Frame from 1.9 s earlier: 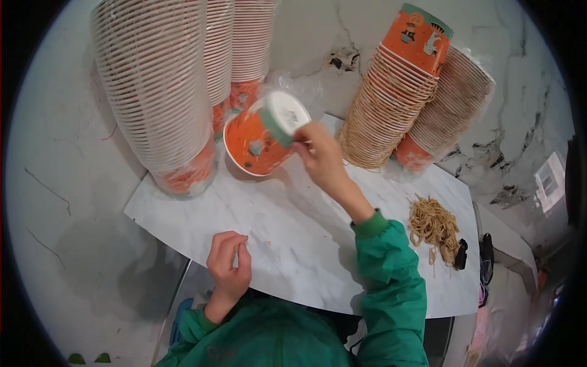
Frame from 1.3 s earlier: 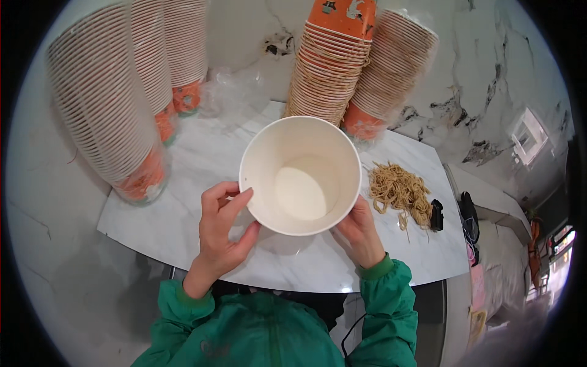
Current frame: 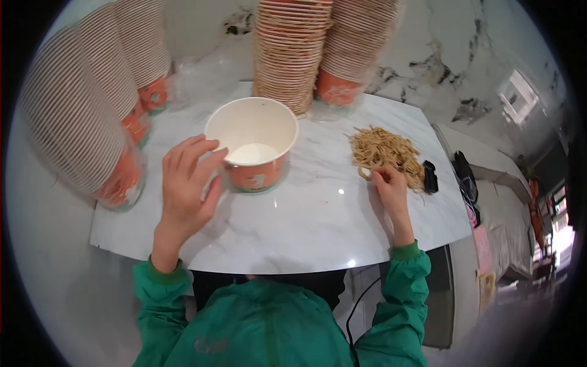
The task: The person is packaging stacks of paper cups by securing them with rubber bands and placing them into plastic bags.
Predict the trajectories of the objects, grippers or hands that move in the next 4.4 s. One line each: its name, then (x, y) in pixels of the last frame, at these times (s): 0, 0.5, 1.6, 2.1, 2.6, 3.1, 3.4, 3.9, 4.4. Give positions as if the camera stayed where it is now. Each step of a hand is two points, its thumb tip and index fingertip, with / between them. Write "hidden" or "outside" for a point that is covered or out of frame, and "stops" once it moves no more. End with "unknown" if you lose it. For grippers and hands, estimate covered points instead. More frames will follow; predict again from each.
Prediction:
strand of tan twine: hidden hidden (351, 195) (336, 215) (335, 216) (324, 226) (328, 223) (339, 212) (334, 220)
left hand: (213, 179)/(223, 155) (252, 182)/(265, 170) (286, 236)/(302, 222) (295, 259)/(305, 245) (260, 235)/(262, 234) (258, 241)/(263, 237) (238, 230)/(241, 226) (253, 179)/(260, 165) (260, 181)/(268, 171)
right hand: (376, 173)/(375, 174) (347, 159)/(357, 156) (344, 219)/(343, 216) (320, 257)/(315, 248) (307, 242)/(307, 228) (272, 245)/(270, 231) (279, 236)/(279, 234) (292, 188)/(295, 193) (287, 183)/(290, 189)

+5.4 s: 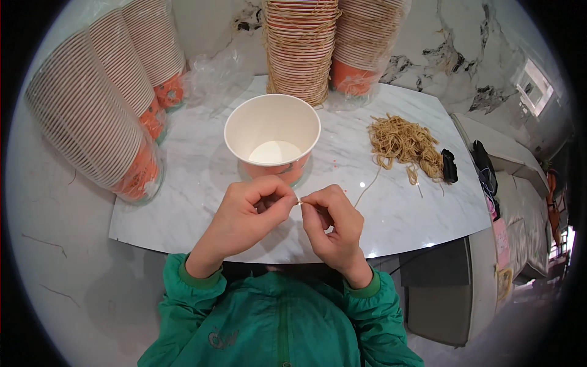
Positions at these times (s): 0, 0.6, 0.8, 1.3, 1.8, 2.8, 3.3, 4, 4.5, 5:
strand of tan twine: (357, 202) (361, 195) (357, 202) (355, 206) (353, 208) (283, 210) (289, 211) (292, 192) (290, 200) (272, 194)
left hand: (290, 202)/(290, 204) (277, 177)/(280, 174) (269, 155)/(278, 147) (275, 150)/(282, 145) (287, 157)/(293, 152) (267, 212)/(270, 209) (281, 212)/(283, 210) (289, 204)/(286, 198) (279, 203)/(276, 203) (267, 203)/(264, 199)
right hand: (305, 208)/(306, 199) (305, 187)/(308, 189) (307, 171)/(310, 177) (302, 167)/(305, 172) (300, 164)/(302, 167) (278, 210)/(273, 201) (290, 206)/(284, 201) (290, 207)/(296, 202) (295, 216)/(297, 203) (275, 204)/(274, 196)

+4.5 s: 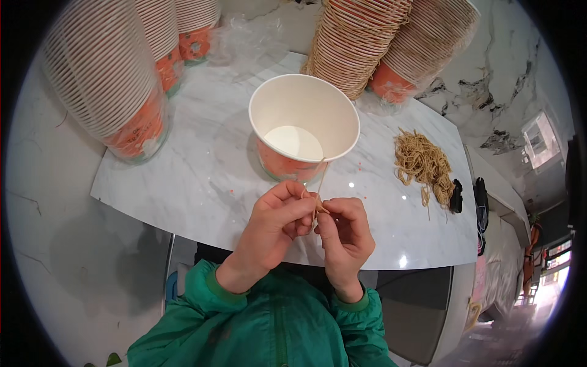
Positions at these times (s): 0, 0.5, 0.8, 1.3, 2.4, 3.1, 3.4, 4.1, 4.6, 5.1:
orange paper cup with white interior: (302, 128) (302, 129) (301, 128) (293, 124) (295, 128) (290, 132) (292, 133) stops
strand of tan twine: (318, 198) (300, 187) (284, 178) (287, 176) (301, 195) (306, 202) (312, 194) (305, 206) (299, 212) (303, 218)
left hand: (307, 199)/(304, 198) (292, 195)/(289, 190) (280, 189)/(279, 182) (275, 186)/(277, 181) (290, 209)/(283, 187) (289, 205)/(293, 194) (303, 200)/(306, 191) (300, 186)/(300, 183) (298, 181)/(298, 183) (287, 207)/(293, 198)
right hand: (319, 216)/(325, 202) (300, 198)/(304, 190) (296, 184)/(294, 175) (295, 191)/(292, 182) (302, 209)/(308, 198) (315, 206)/(307, 204) (318, 212)/(310, 212) (310, 222)/(303, 221) (302, 230)/(298, 230) (300, 239)/(294, 224)

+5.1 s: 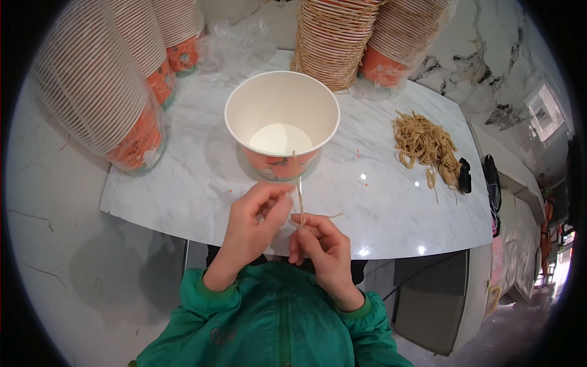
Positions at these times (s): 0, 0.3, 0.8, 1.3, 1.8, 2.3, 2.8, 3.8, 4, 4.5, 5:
orange paper cup with white interior: (283, 124) (283, 124) (284, 127) (319, 129) (320, 126) (292, 152) (290, 141) (290, 141) (290, 141) (290, 141) (277, 136)
strand of tan twine: (302, 211) (301, 213) (296, 218) (277, 237) (297, 227) (337, 128) (347, 153) (340, 154) (344, 159) (343, 151) (335, 124)
left hand: (284, 201)/(290, 192) (295, 223)/(300, 214) (296, 200)/(303, 203) (279, 156)/(289, 161) (320, 200)/(334, 180) (251, 131)/(259, 126) (261, 93)/(269, 85) (282, 235)/(284, 233) (278, 228)/(280, 225) (251, 179)/(264, 158) (274, 183)/(286, 169)
right hand: (301, 233)/(294, 218) (299, 237)/(291, 225) (288, 255)/(281, 244) (287, 290)/(277, 279) (311, 274)/(297, 261) (383, 151)/(381, 153) (358, 207)/(348, 219) (326, 232)/(327, 206) (292, 234)/(291, 213) (303, 212)/(306, 207) (309, 188)/(312, 187)

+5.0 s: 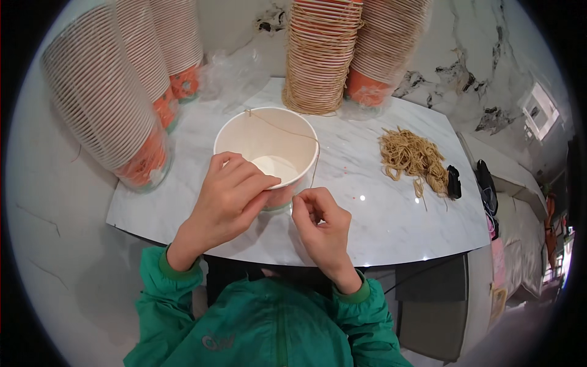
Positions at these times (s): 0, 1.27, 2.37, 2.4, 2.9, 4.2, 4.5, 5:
orange paper cup with white interior: (267, 156) (271, 152) (242, 154) stops
strand of tan twine: (316, 142) (319, 139) (282, 146) (282, 146) (264, 154) (269, 156) (253, 163) (259, 162)
left hand: (264, 196)/(274, 183) (284, 179)/(293, 175) (260, 210)/(260, 206) (263, 212)/(263, 208) (242, 204)/(243, 196) (247, 213)/(244, 208) (236, 205)/(241, 204) (240, 200)/(242, 199)
right hand: (296, 200)/(299, 199) (291, 188)/(295, 190) (269, 201)/(260, 194) (268, 201)/(260, 193) (257, 211)/(253, 201) (259, 215)/(257, 207) (254, 211)/(246, 202) (265, 209)/(258, 195)

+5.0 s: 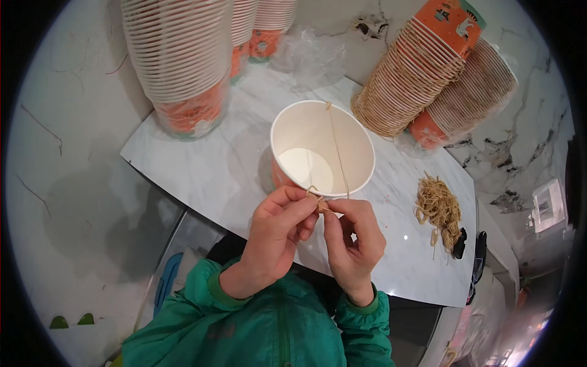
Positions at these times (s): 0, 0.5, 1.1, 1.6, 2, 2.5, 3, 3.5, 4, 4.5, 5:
orange paper cup with white interior: (320, 154) (320, 153) (307, 148) (308, 147) (307, 147) (310, 149) (315, 148) stops
strand of tan twine: (342, 169) (339, 166) (305, 153) (303, 154) (304, 155) (310, 156) (317, 157) (316, 156) (323, 163) (336, 168) (336, 166)
left hand: (307, 198)/(308, 196) (308, 207)/(308, 203) (291, 209)/(293, 202) (284, 200)/(286, 195) (281, 196)/(287, 191) (294, 196)/(296, 192) (295, 196)/(304, 187) (284, 201)/(282, 196) (294, 210)/(292, 206) (307, 215)/(307, 212) (309, 213)/(312, 207)
right hand: (328, 215)/(332, 202) (322, 216)/(325, 206) (306, 199)/(305, 188) (301, 201)/(298, 190) (305, 202)/(303, 190) (313, 199)/(315, 192) (318, 196)/(319, 191) (319, 199)/(312, 185) (331, 212)/(322, 197) (327, 217)/(330, 206) (318, 211)/(321, 204)

